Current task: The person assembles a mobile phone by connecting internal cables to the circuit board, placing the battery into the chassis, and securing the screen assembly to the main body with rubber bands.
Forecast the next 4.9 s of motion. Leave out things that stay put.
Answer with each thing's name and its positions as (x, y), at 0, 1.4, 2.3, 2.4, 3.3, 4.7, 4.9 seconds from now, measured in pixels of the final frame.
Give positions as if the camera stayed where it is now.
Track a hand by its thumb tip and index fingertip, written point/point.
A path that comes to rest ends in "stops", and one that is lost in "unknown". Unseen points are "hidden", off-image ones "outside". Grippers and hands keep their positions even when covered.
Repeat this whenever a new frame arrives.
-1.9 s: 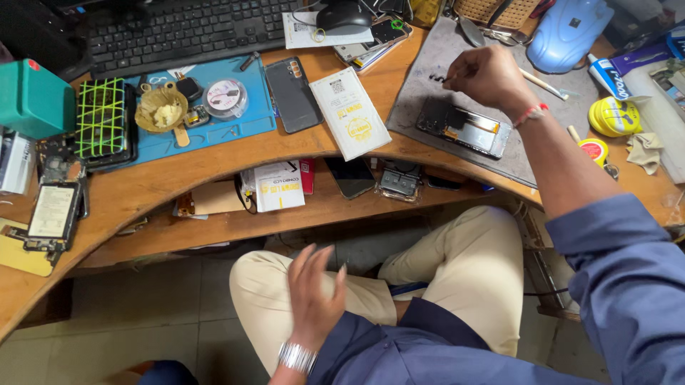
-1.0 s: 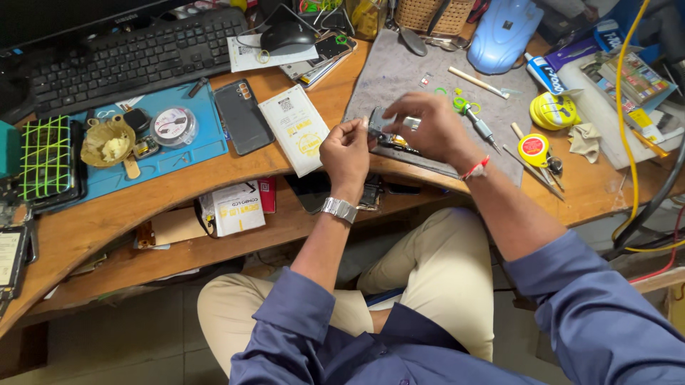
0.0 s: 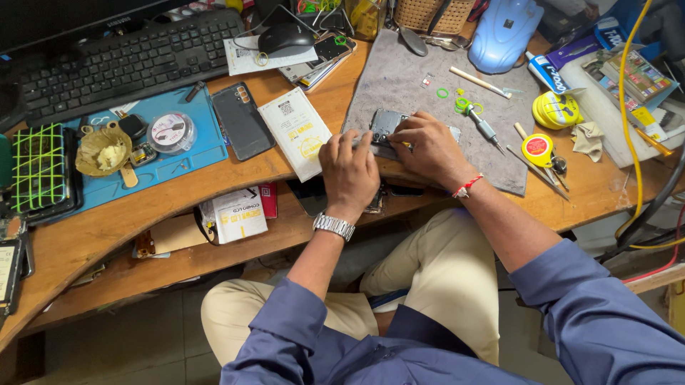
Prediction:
left hand: (370, 154)/(369, 134) (382, 142)/(380, 131) (360, 153)/(347, 127) (359, 153)/(355, 129) (370, 158)/(376, 132) (371, 144)/(371, 139) (365, 145)/(376, 130)
right hand: (397, 145)/(390, 141) (404, 132)/(396, 127) (389, 143)/(388, 137) (389, 145)/(387, 137) (404, 158)/(386, 141) (402, 153)/(387, 132) (402, 132)/(393, 128)

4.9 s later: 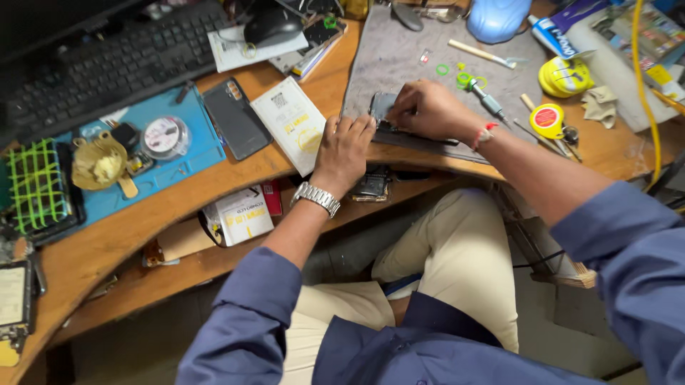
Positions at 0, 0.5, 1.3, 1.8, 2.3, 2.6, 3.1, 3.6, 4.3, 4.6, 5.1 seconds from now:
opened smartphone: (412, 118) (418, 126) (409, 120) (407, 119) (414, 121) (410, 110) (419, 113) (439, 139) (459, 173) (384, 197) (289, 259)
dark motherboard cover plate with camera holes: (383, 108) (372, 113) (378, 116) (378, 116) (385, 119) (386, 106) (399, 125) (413, 146) (438, 201) (388, 233) (306, 299)
grey work cloth: (441, 86) (441, 86) (441, 86) (441, 86) (441, 86) (441, 86) (445, 95) (453, 95) (461, 97) (461, 97) (429, 105)
left hand: (363, 139)/(372, 122) (357, 148)/(372, 127) (350, 180)/(341, 149) (388, 158)/(368, 134) (384, 141)/(373, 139) (390, 140)/(367, 132) (391, 143)/(371, 104) (378, 130)/(361, 101) (415, 134)/(423, 147) (379, 206)/(381, 192) (284, 281)/(280, 258)
right hand: (400, 122)/(390, 118) (381, 128)/(389, 115) (416, 152)/(409, 107) (417, 143)/(406, 96) (411, 147)/(397, 106) (422, 122)/(422, 109) (450, 110)/(449, 104) (457, 151)/(450, 142) (492, 172)/(480, 169) (436, 159)/(444, 129) (369, 49)/(360, 49)

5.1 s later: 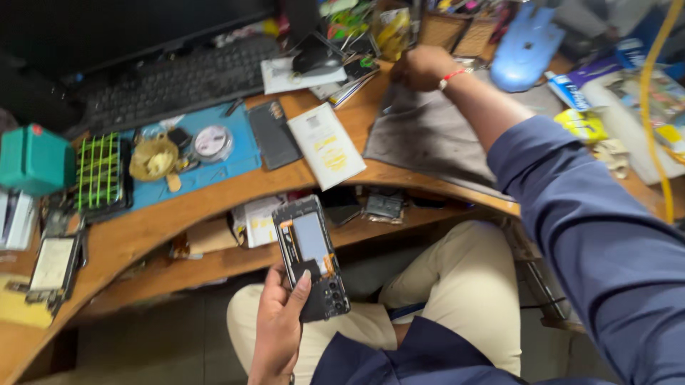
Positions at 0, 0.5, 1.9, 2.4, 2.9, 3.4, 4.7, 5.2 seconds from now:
opened smartphone: (310, 258) (307, 225) (325, 218) (314, 218) (323, 219) (324, 219) (311, 216) (326, 234)
dark motherboard cover plate with camera holes: (322, 297) (327, 263) (363, 257) (356, 255) (361, 259) (363, 259) (349, 257) (357, 266)
left hand: (304, 276)/(303, 257) (306, 247)/(295, 223) (343, 248)/(312, 222) (341, 247)/(307, 227) (363, 239)/(315, 224) (364, 242)/(315, 222) (366, 242)/(301, 219) (370, 250)/(317, 231)
right hand: (403, 80)/(395, 79) (402, 68)/(397, 59) (393, 237)/(374, 231) (381, 239)/(367, 230) (381, 239)/(366, 234) (380, 247)/(371, 241) (388, 253)/(374, 241) (384, 262)/(372, 256)

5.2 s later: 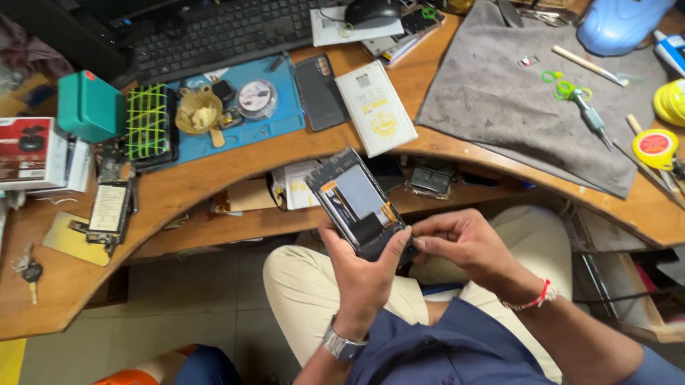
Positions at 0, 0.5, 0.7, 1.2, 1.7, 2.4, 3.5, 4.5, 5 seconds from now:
opened smartphone: (360, 209) (339, 201) (339, 201) (338, 202) (348, 201) (400, 240) (285, 229) (292, 212) (322, 225)
dark motherboard cover plate with camera holes: (390, 245) (375, 246) (375, 246) (374, 248) (382, 247) (363, 223) (256, 200) (258, 186) (291, 186)
dark phone back cover: (320, 93) (320, 93) (320, 93) (320, 93) (320, 93) (320, 93) (318, 87) (318, 88) (346, 169)
left hand: (406, 230)/(350, 205) (391, 231)/(334, 204) (391, 234)/(330, 206) (394, 237)/(331, 207) (396, 233)/(336, 202) (370, 243)/(360, 218) (220, 251)/(289, 199) (242, 209)/(287, 172) (264, 219)/(321, 176)
right hand: (419, 243)/(405, 235) (412, 243)/(397, 231) (411, 244)/(396, 232) (413, 247)/(399, 234) (417, 237)/(402, 233) (433, 254)/(433, 226) (315, 127)/(349, 80) (359, 106)/(368, 111) (397, 197)/(395, 196)

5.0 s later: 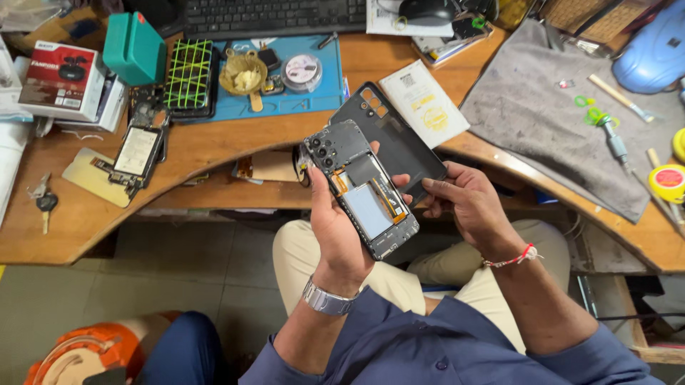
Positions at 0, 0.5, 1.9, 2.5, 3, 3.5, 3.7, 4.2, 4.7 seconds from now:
opened smartphone: (360, 189) (365, 195) (388, 216) (474, 139) (488, 118) (485, 109) (489, 116) (466, 134) (507, 127)
dark motherboard cover plate with camera holes: (336, 147) (346, 149) (371, 171) (468, 99) (469, 90) (466, 86) (469, 92) (447, 106) (490, 95)
dark phone back cover: (391, 139) (385, 140) (399, 160) (498, 108) (536, 104) (528, 106) (521, 115) (502, 117) (531, 123)
left hand: (306, 173)/(365, 143) (322, 179)/(383, 162) (349, 202)/(407, 199) (424, 110)/(490, 106) (452, 97)/(491, 95) (463, 96)/(483, 90) (458, 99)/(482, 90) (426, 116)/(452, 111) (458, 106)/(490, 105)
right hand: (427, 180)/(424, 179) (405, 133)/(409, 122) (436, 142)/(438, 138) (543, 140)/(538, 138) (577, 111)/(582, 109) (541, 130)/(543, 127) (552, 130)/(549, 127) (544, 124)/(546, 121) (583, 124)/(575, 120)

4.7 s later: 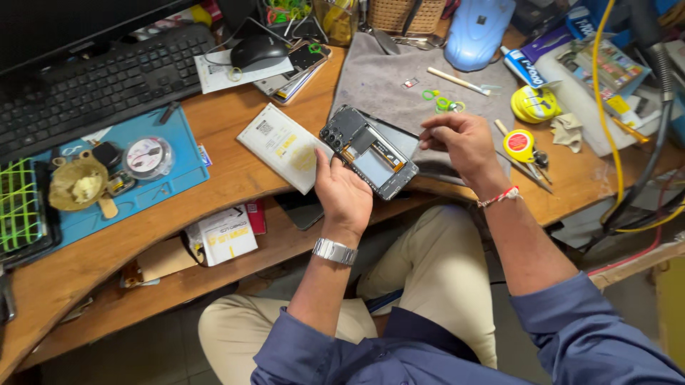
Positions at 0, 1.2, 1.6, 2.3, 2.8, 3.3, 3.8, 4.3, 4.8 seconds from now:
opened smartphone: (368, 152) (388, 145) (380, 134) (373, 143) stops
left hand: (313, 148)/(348, 132) (374, 129)/(373, 131) (369, 119)/(370, 115) (376, 120)/(376, 117) (377, 117)/(375, 109) (375, 114)/(373, 112) (369, 110)/(372, 100) (373, 111)/(376, 105) (369, 112)/(375, 106)
right hand: (432, 127)/(424, 125) (417, 164)/(421, 135) (400, 132)/(402, 127) (396, 133)/(397, 132) (402, 120)/(400, 111) (391, 114)/(391, 110) (383, 118)/(387, 109) (385, 119)/(395, 113) (385, 119)/(393, 111)

